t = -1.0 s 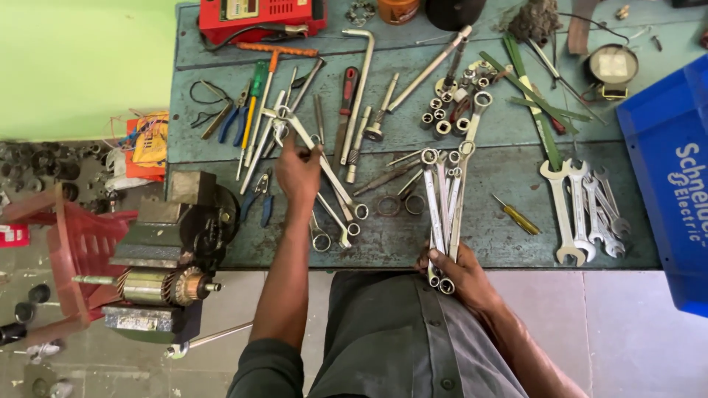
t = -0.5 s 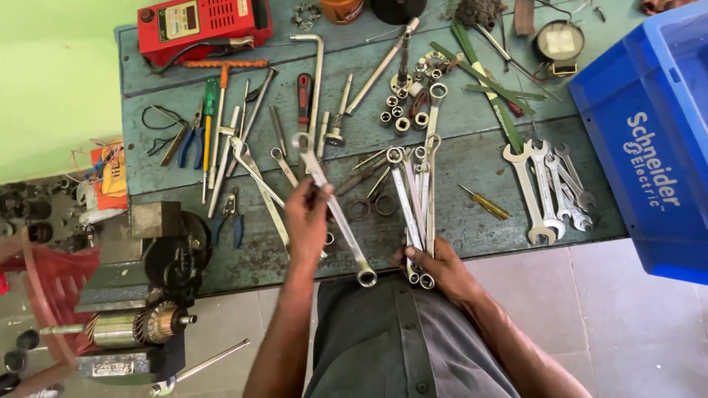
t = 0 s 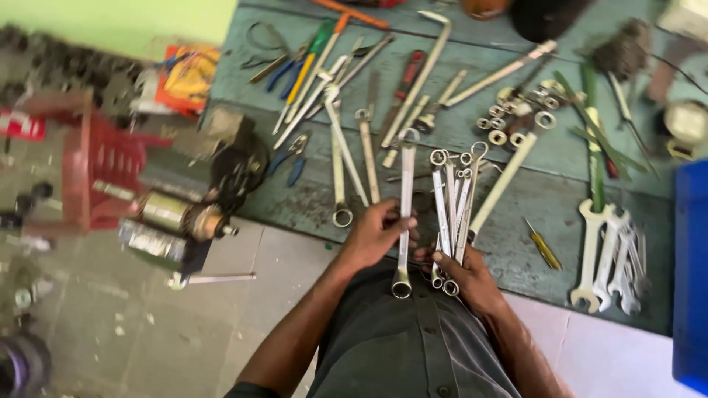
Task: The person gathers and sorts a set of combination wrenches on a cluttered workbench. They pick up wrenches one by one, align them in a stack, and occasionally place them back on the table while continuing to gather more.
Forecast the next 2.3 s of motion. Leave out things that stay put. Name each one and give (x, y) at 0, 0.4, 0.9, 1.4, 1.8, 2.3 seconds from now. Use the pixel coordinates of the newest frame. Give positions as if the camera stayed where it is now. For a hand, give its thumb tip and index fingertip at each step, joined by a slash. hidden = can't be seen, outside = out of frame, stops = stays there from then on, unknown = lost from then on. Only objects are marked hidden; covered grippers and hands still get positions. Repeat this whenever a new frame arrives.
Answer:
long silver ring wrench: (406, 213) (347, 227) (309, 263) (383, 222) (455, 211) (514, 240)
bunch of silver wrenches: (454, 219) (396, 217) (343, 241) (424, 218) (495, 229) (547, 253)
left hand: (410, 218)/(410, 215) (356, 240)/(353, 224) (319, 274)/(315, 257) (391, 233)/(388, 216) (462, 229)/(464, 213) (511, 261)/(522, 239)
right hand: (438, 257)/(426, 250) (395, 260)/(391, 260) (351, 289)/(344, 271) (408, 266)/(407, 250) (461, 268)/(463, 244) (506, 281)/(511, 268)

